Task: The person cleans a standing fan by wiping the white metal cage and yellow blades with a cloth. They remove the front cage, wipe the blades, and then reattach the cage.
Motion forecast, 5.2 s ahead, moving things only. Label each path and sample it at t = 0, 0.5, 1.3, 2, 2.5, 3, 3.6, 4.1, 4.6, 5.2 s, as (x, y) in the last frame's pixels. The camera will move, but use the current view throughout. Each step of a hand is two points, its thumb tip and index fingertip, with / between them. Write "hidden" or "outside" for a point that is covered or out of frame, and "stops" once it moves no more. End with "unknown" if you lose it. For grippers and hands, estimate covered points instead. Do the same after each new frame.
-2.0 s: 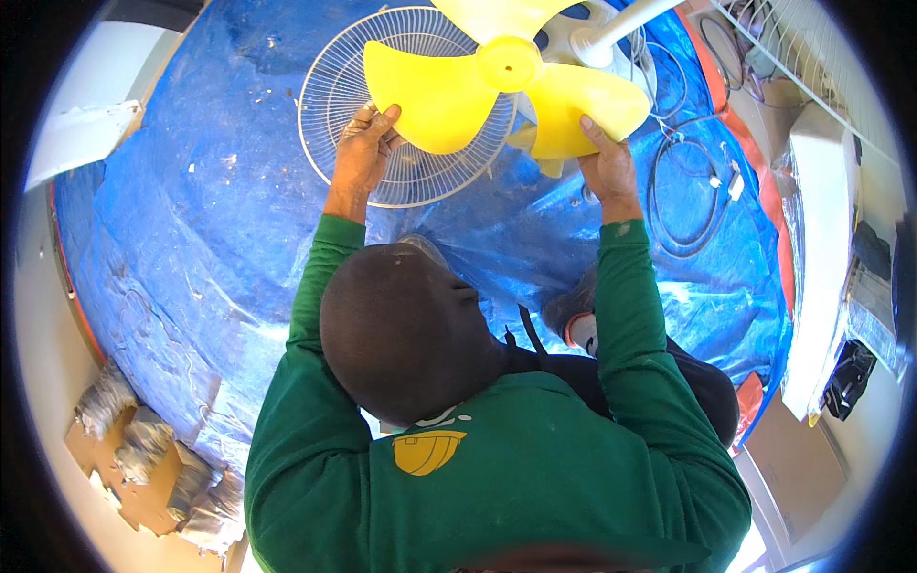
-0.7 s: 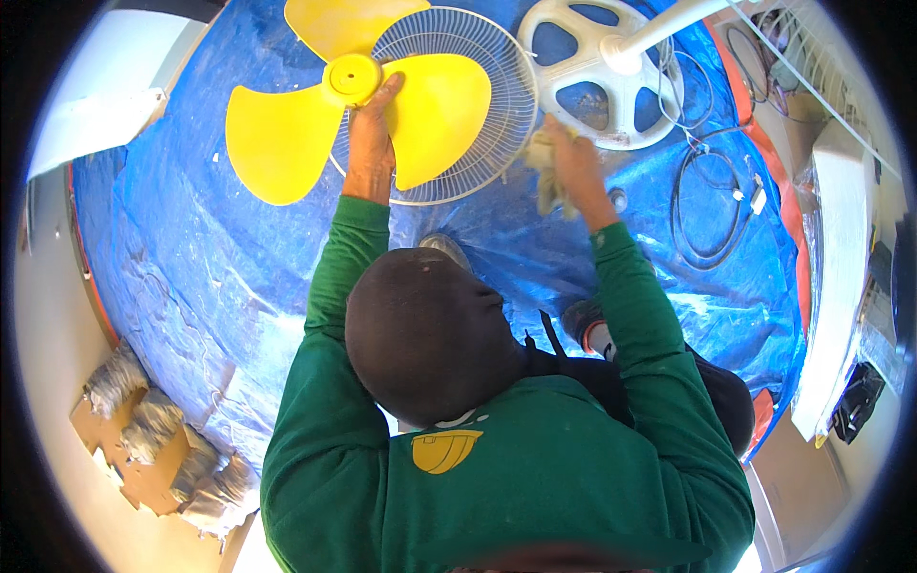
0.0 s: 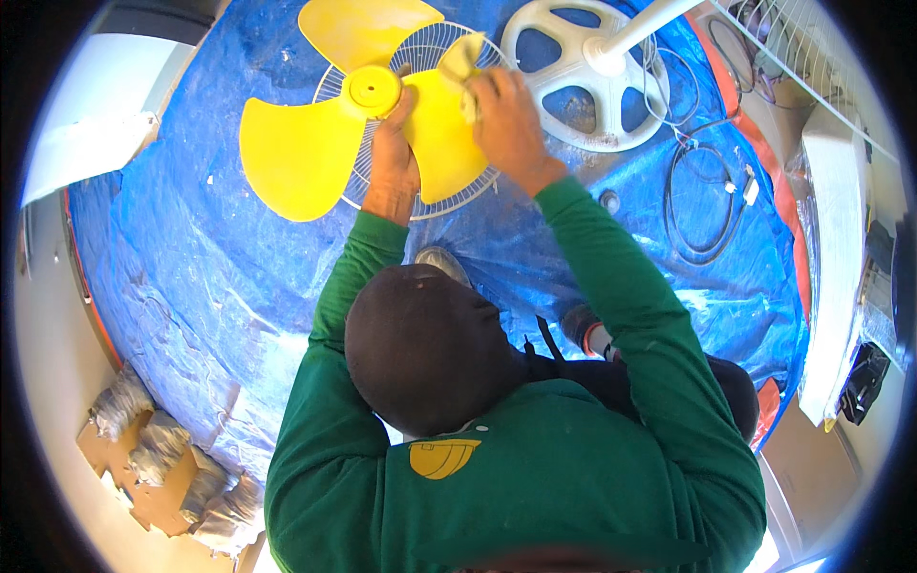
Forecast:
yellow three-blade fan propeller: (372, 92) (374, 105) (364, 109) (366, 105) (369, 111) (427, 101) (449, 122) (414, 124) (443, 139) (454, 142)
pale yellow-green cloth: (463, 69) (559, 97) (562, 127) (447, 149) (479, 97) (461, 121) (485, 144) (572, 111) (485, 80) (483, 66)
left hand: (406, 86)/(410, 65) (412, 104)/(414, 85) (405, 102)/(406, 82) (396, 108)/(419, 97) (411, 108)/(432, 101) (470, 154)/(475, 127) (461, 123)/(464, 109) (418, 124)/(422, 102) (443, 141)/(450, 112) (454, 145)/(464, 119)
right hand: (468, 107)/(463, 87) (552, 94)/(557, 83) (582, 84)/(560, 92) (469, 166)/(469, 150) (495, 142)/(495, 125) (462, 121)/(468, 103) (475, 153)/(486, 146) (566, 84)/(580, 78) (495, 100)/(498, 81) (517, 75)/(523, 63)

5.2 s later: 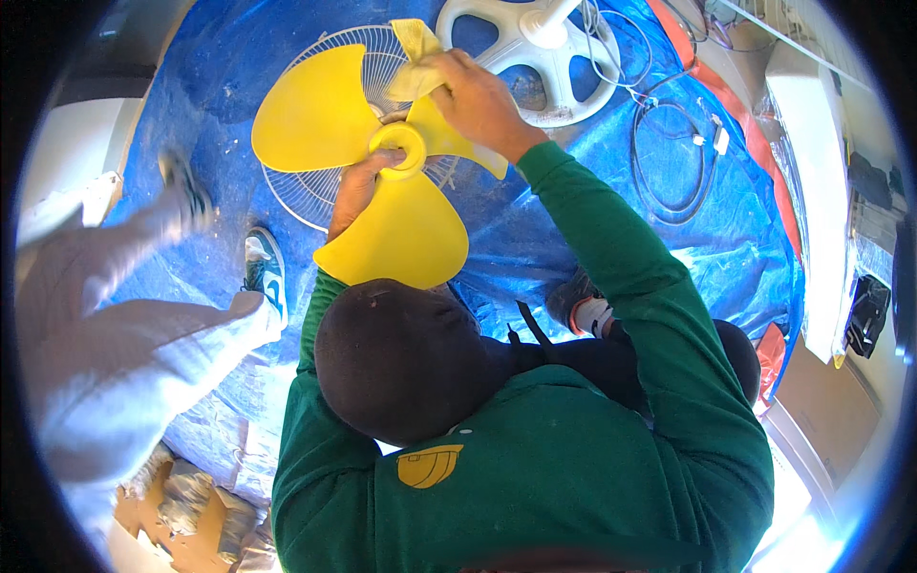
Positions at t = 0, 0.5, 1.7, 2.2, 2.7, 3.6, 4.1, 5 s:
yellow three-blade fan propeller: (397, 149) (364, 137) (439, 152) (388, 138) (395, 138) (368, 123) (375, 121) (382, 169)
pale yellow-green cloth: (415, 64) (460, 74) (439, 74) (544, 43) (543, 33) (485, 91) (460, 32) (383, 149)
left hand: (396, 152)/(404, 122) (367, 134)/(367, 105) (439, 161)/(443, 125) (390, 141)/(396, 104) (399, 144)/(404, 107) (374, 122)/(375, 91) (320, 112)/(368, 75) (348, 138)/(372, 98)
right hand: (452, 67)/(456, 53) (456, 113)/(464, 89) (443, 76)/(465, 77) (560, 28)/(540, 15) (543, 21)/(527, 28) (475, 97)/(484, 84) (468, 56)/(478, 38) (402, 157)/(398, 141)

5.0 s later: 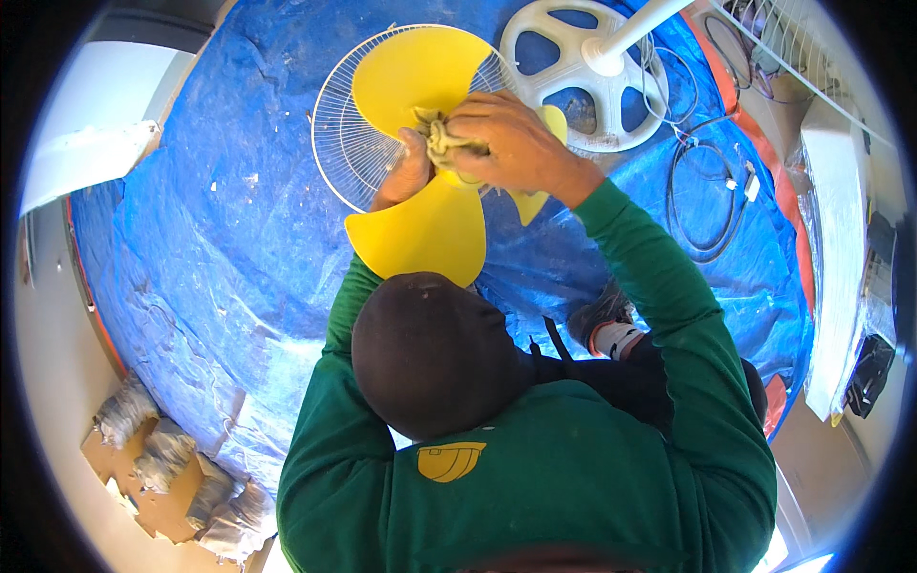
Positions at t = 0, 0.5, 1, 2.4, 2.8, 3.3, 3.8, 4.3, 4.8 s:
yellow three-blade fan propeller: (441, 160) (478, 158) (482, 169) (450, 149) (457, 133) (405, 97) (393, 99) (444, 97) (492, 79)
pale yellow-green cloth: (446, 142) (487, 67) (482, 23) (605, 64) (499, 86) (478, 176) (528, 97) (559, 184) (559, 184)
left hand: (417, 123)/(440, 92) (467, 147)/(478, 110) (501, 170)/(511, 137) (454, 143)/(464, 117) (396, 109)/(442, 93) (366, 69)/(415, 64) (318, 78)/(388, 55) (386, 53)/(449, 70) (334, 101)/(417, 93)
right hand: (463, 153)/(461, 137) (492, 84)/(502, 60) (463, 54)/(479, 27) (592, 53)/(583, 16) (488, 82)/(498, 68) (472, 180)/(462, 171) (497, 126)/(490, 109) (498, 120)/(491, 85) (497, 142)/(500, 136)

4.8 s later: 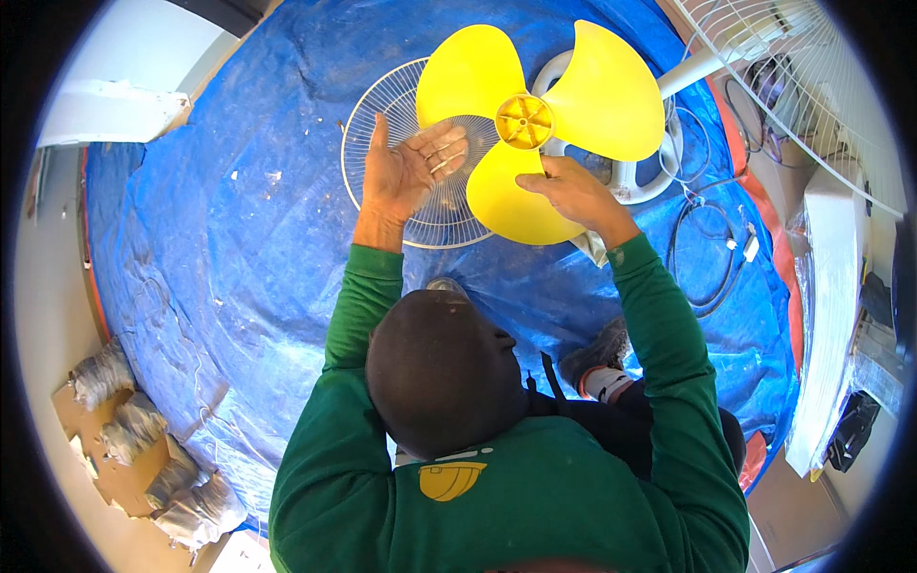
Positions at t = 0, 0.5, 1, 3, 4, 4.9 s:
yellow three-blade fan propeller: (524, 122) (454, 167) (452, 145) (520, 188) (512, 156) (518, 167)
left hand: (375, 117)/(453, 124) (370, 124)/(423, 125) (371, 131)/(408, 135) (495, 181)/(507, 181) (492, 164)/(504, 166) (500, 172)/(504, 162)
right hand: (520, 183)/(523, 177) (494, 171)/(495, 150) (481, 190)/(478, 176) (591, 118)/(591, 103) (593, 166)/(567, 150) (563, 213)/(535, 187)

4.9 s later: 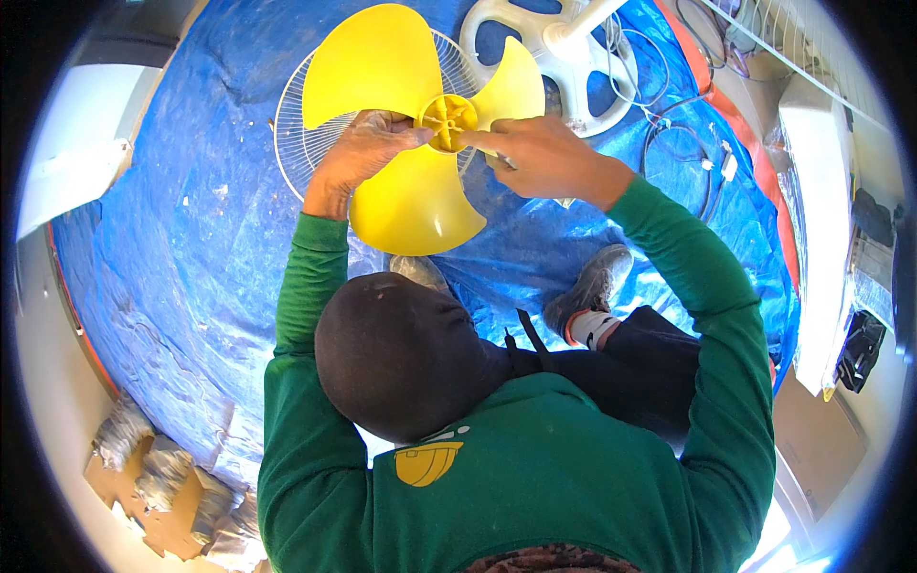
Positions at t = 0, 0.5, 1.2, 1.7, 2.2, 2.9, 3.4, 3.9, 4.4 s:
yellow three-blade fan propeller: (449, 122) (422, 95) (404, 90) (405, 91) (414, 93) outside hidden hidden outside
left hand: (428, 132)/(433, 120) (409, 121)/(402, 112) (372, 112)/(374, 90) (371, 108)/(381, 88) (397, 104)/(396, 83) outside unknown
right hand: (509, 160)/(473, 139) (477, 148)/(457, 122) (416, 149)/(411, 124) (423, 143)/(425, 117) (442, 94)/(436, 85) unknown

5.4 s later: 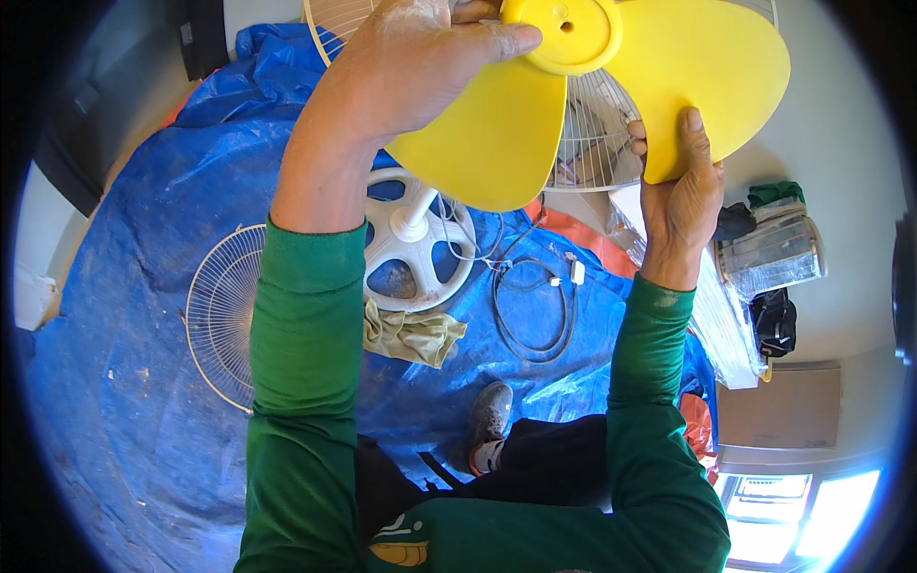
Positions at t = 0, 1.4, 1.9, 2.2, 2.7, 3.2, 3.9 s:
yellow three-blade fan propeller: (565, 32) hidden (585, 139) (585, 139) (585, 139) hidden hidden
pale yellow-green cloth: (411, 335) (411, 335) (411, 335) (411, 335) (402, 330) (445, 370) (460, 318)
right hand: (693, 114)/(676, 94) (478, 224)/(479, 226) (412, 366)/(416, 348) (350, 366)/(363, 365) (385, 346)/(393, 328) (458, 353)/(448, 344) (467, 292)/(463, 296)

